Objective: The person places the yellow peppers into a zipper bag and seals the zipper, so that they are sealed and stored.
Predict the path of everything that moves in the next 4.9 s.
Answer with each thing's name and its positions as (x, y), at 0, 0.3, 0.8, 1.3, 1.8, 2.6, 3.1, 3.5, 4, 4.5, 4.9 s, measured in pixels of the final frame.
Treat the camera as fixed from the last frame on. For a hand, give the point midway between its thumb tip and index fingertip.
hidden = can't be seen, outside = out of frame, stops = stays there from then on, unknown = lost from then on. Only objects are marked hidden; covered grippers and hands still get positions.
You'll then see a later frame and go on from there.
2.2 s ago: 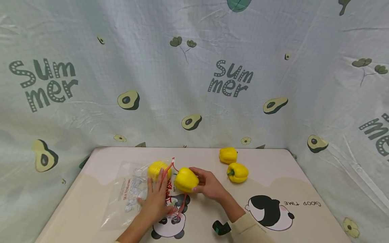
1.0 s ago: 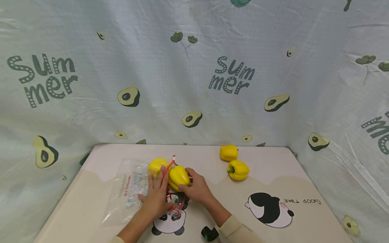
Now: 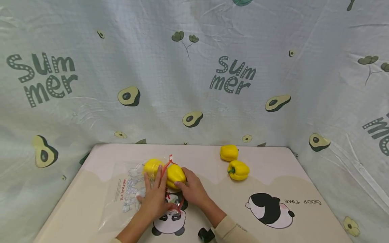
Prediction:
yellow bell pepper: (176, 176) (175, 176) (174, 175) (172, 174) (171, 173) (164, 171) (166, 171) (167, 173) (162, 172) stops
right hand: (175, 175) (175, 176) (174, 176) (173, 174) (173, 174) (167, 173) (168, 172) (168, 175) (165, 172) stops

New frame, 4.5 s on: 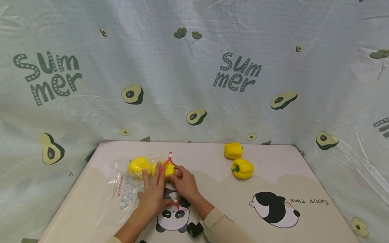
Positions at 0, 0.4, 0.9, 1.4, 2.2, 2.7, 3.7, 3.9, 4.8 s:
yellow bell pepper: (165, 169) (163, 170) (162, 170) (158, 169) stops
right hand: (169, 172) (169, 173) (167, 175) (165, 173) (163, 170) (164, 170) (199, 161) (207, 159) (244, 157)

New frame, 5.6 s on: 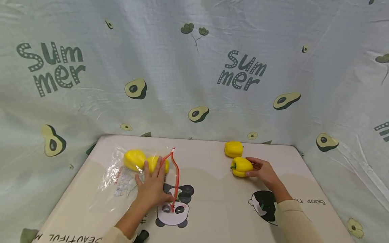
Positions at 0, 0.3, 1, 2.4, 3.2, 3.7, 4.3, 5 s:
yellow bell pepper: (241, 167) (241, 168) (235, 169) (221, 173) (212, 176) (204, 178) (194, 180) (182, 180)
right hand: (242, 165) (242, 166) (236, 167) (223, 170) (214, 172) (205, 175) (195, 177) (183, 176)

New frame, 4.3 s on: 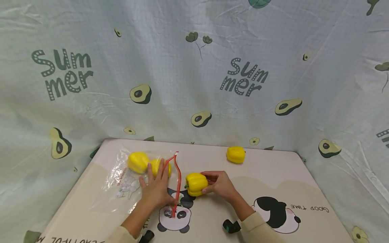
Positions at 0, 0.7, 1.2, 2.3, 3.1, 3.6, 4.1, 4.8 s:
yellow bell pepper: (196, 184) (184, 184) (175, 184) (170, 180) (170, 180) (169, 181) (167, 180) (159, 180)
right hand: (198, 181) (185, 181) (175, 181) (166, 180) (166, 182) (166, 181) stops

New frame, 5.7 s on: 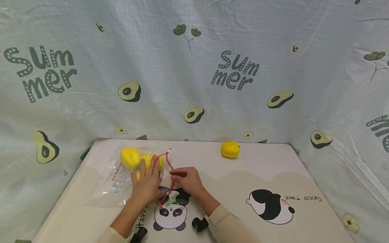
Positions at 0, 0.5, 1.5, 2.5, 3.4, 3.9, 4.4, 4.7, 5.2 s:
yellow bell pepper: (230, 150) (230, 150) (230, 150) (230, 149) (229, 151) (230, 152) (228, 154) (225, 155) (222, 158)
right hand: (168, 175) (188, 163) (229, 145) (231, 148) (231, 150) (231, 151) (230, 153) (227, 154) (223, 157)

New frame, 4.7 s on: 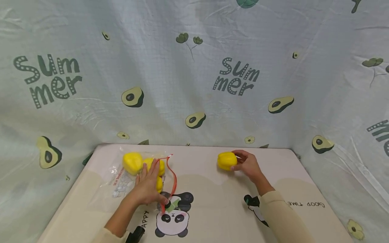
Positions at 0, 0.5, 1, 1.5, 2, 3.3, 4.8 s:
yellow bell pepper: (227, 161) (224, 163) (221, 165) (216, 168) (211, 171) (202, 177) (179, 179)
right hand: (229, 159) (225, 162) (223, 163) (218, 166) (213, 169) (203, 175) (179, 177)

